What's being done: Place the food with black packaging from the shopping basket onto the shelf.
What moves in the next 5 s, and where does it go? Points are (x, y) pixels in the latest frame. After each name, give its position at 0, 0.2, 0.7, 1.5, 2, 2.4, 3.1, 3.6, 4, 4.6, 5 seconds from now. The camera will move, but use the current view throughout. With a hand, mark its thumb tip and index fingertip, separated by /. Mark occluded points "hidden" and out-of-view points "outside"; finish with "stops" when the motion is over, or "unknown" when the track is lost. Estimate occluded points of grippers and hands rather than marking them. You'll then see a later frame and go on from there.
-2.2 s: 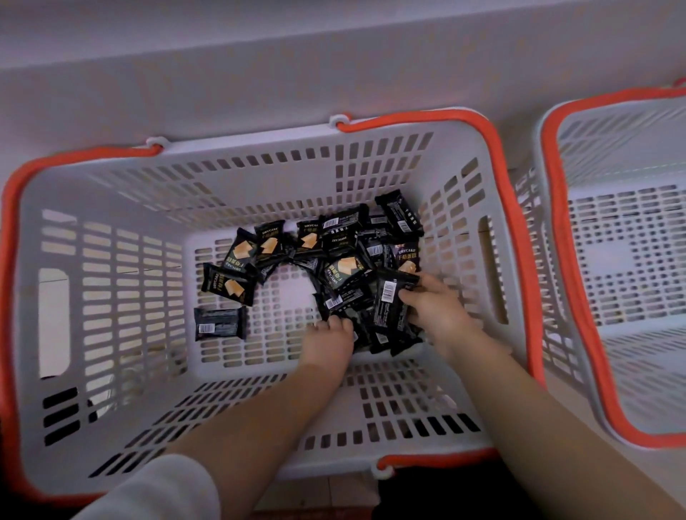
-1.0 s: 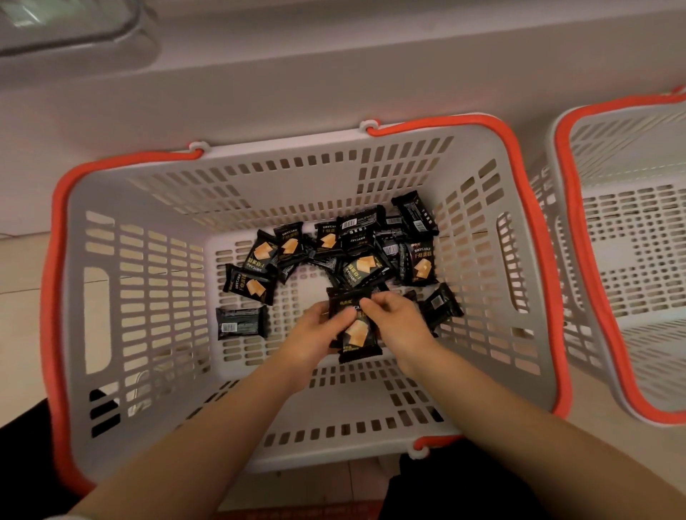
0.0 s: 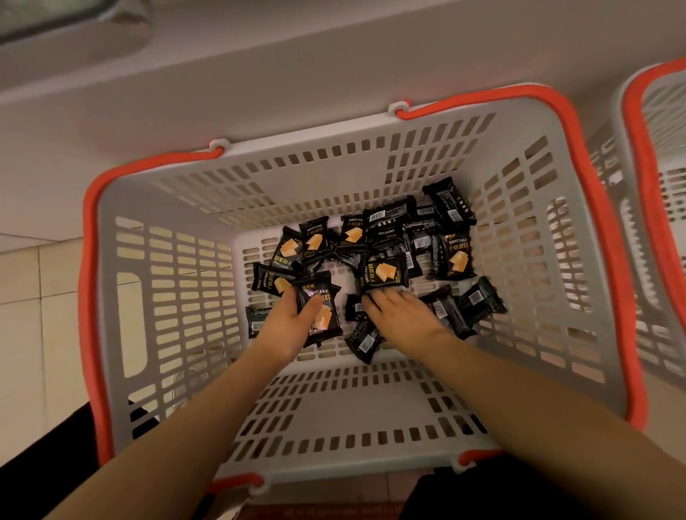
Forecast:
bunch of black snack packets: (318, 310) (315, 306) (402, 264) hidden hidden outside outside outside outside hidden hidden
left hand: (317, 291)/(312, 281) (318, 291)/(311, 280) (372, 294)/(344, 208) unknown
right hand: (385, 314)/(363, 286) (384, 313)/(369, 287) (454, 270)/(444, 235) unknown

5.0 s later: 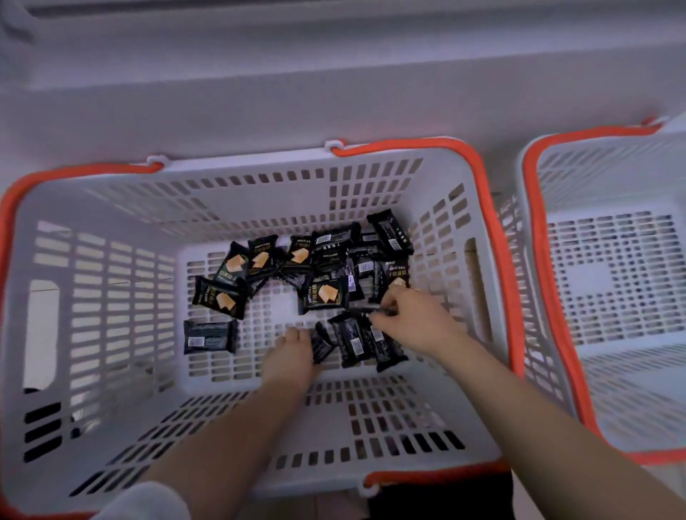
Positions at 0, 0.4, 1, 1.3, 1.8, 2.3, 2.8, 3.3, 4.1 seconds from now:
bunch of black snack packets: (388, 316) (364, 290) (310, 327) (314, 308) (275, 327) (258, 322) (240, 342) hidden hidden
left hand: (316, 360)/(304, 331) (319, 345)/(311, 330) (282, 316)/(297, 314) (290, 295)/(313, 302) (279, 320)/(268, 311) (254, 314)/(253, 304) (205, 328)/(211, 316) unknown
right hand: (369, 311)/(379, 307) (373, 280)/(352, 291) (311, 313)/(320, 326) (332, 298)/(315, 312) (325, 290)/(322, 269) (322, 319)/(331, 288) (253, 368)/(218, 319) unknown

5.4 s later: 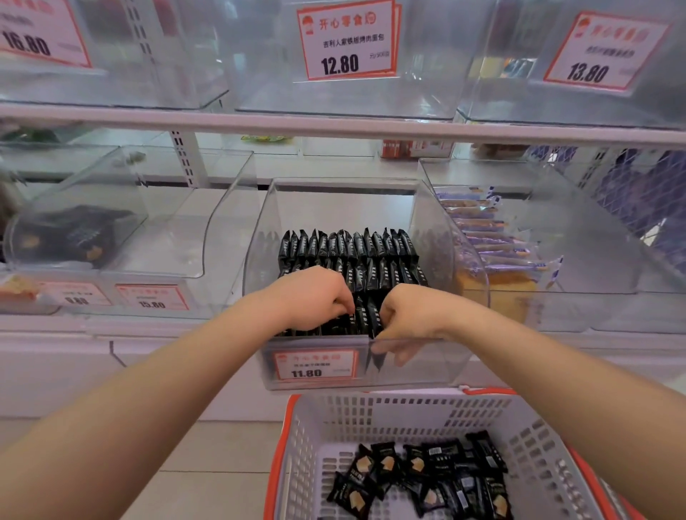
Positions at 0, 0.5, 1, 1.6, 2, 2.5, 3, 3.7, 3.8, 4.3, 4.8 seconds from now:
bunch of black snack packets: hidden hidden hidden (420, 458) (416, 458) (426, 482) (422, 503) (429, 495) (435, 488) (521, 480) (468, 451)
left hand: (347, 303)/(356, 308) (365, 308)/(371, 307) (454, 488)/(442, 488) (422, 493)/(419, 477) (417, 454)/(400, 449) (428, 483)/(422, 484) (424, 488)/(415, 484) (417, 464)/(422, 468) (424, 464)/(433, 465) (526, 468)/(529, 453) (480, 438)/(498, 436)
right hand: (372, 347)/(393, 338) (389, 310)/(389, 305) (524, 491)/(525, 495) (499, 506)/(498, 471) (487, 519)/(483, 488) (444, 495)/(449, 488) (446, 490)/(443, 490) (483, 489)/(468, 474) (501, 481)/(479, 465) (555, 489)/(544, 472) (492, 439)/(483, 416)

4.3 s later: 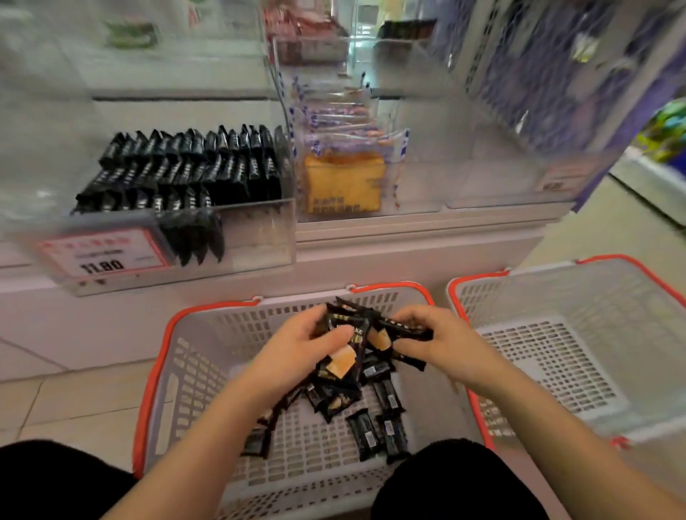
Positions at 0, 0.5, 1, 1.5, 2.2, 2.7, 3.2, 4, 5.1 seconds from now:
bunch of black snack packets: (356, 341) (275, 314) (243, 271) (165, 170) (238, 204) (234, 217) (232, 210) (201, 208) hidden
left hand: (354, 328)/(362, 316) (270, 294)/(282, 286) (235, 240)/(247, 234) (138, 139)/(150, 130) (225, 227)/(207, 198) (232, 233)/(219, 204) (225, 214)/(205, 194) (288, 273)/(296, 273) (342, 433)/(337, 434)
right hand: (390, 345)/(381, 332) (310, 303)/(307, 286) (267, 256)/(249, 249) (148, 197)/(147, 121) (221, 225)/(249, 210) (227, 237)/(246, 226) (226, 219)/(250, 196) (319, 308)/(318, 295) (389, 423)/(391, 426)

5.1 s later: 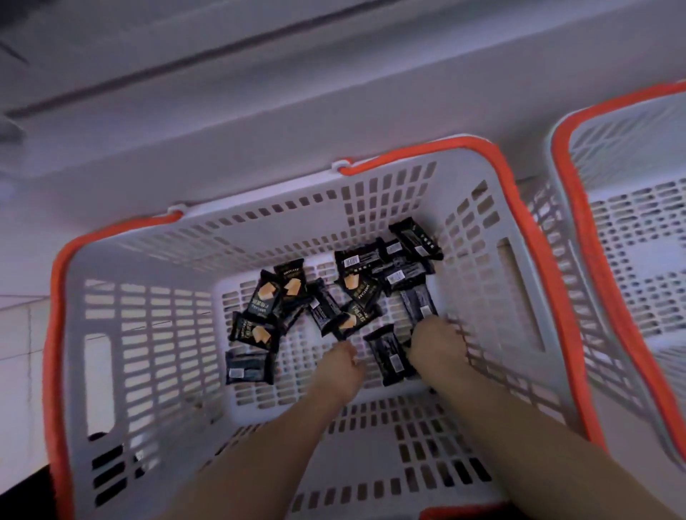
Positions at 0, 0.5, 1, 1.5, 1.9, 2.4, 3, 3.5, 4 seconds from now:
bunch of black snack packets: hidden (424, 350) (403, 332) (360, 347) (359, 325) (418, 315) (440, 301) hidden hidden
left hand: (358, 358)/(353, 354) (397, 354)/(361, 341) (311, 342)/(333, 328) (351, 338)/(355, 342) (342, 291)/(370, 330) (360, 298)/(377, 261) (369, 260)/(358, 257) (190, 224)/(296, 239) unknown
right hand: (420, 344)/(424, 344) (426, 324)/(418, 332) (388, 325)/(386, 319) (375, 357)/(355, 342) (369, 343)/(359, 319) (406, 303)/(408, 300) (437, 282)/(432, 268) (263, 313)/(235, 296) unknown

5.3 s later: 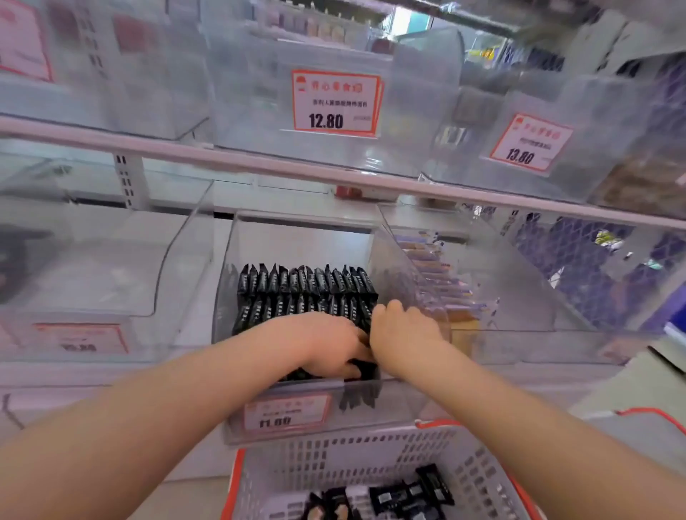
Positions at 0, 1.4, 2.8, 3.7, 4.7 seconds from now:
bunch of black snack packets: (367, 359) (396, 359) (377, 358) (363, 365) (363, 365)
black snack packet: hidden hidden hidden (309, 290) (239, 259)
left hand: (364, 367)/(383, 354) (388, 342)/(390, 335) (351, 313)/(352, 310) (286, 273)/(298, 255) (231, 275)/(229, 257)
right hand: (385, 326)/(384, 310) (416, 338)/(415, 346) (397, 377)/(386, 346) (308, 290)/(304, 292) (249, 275)/(249, 260)

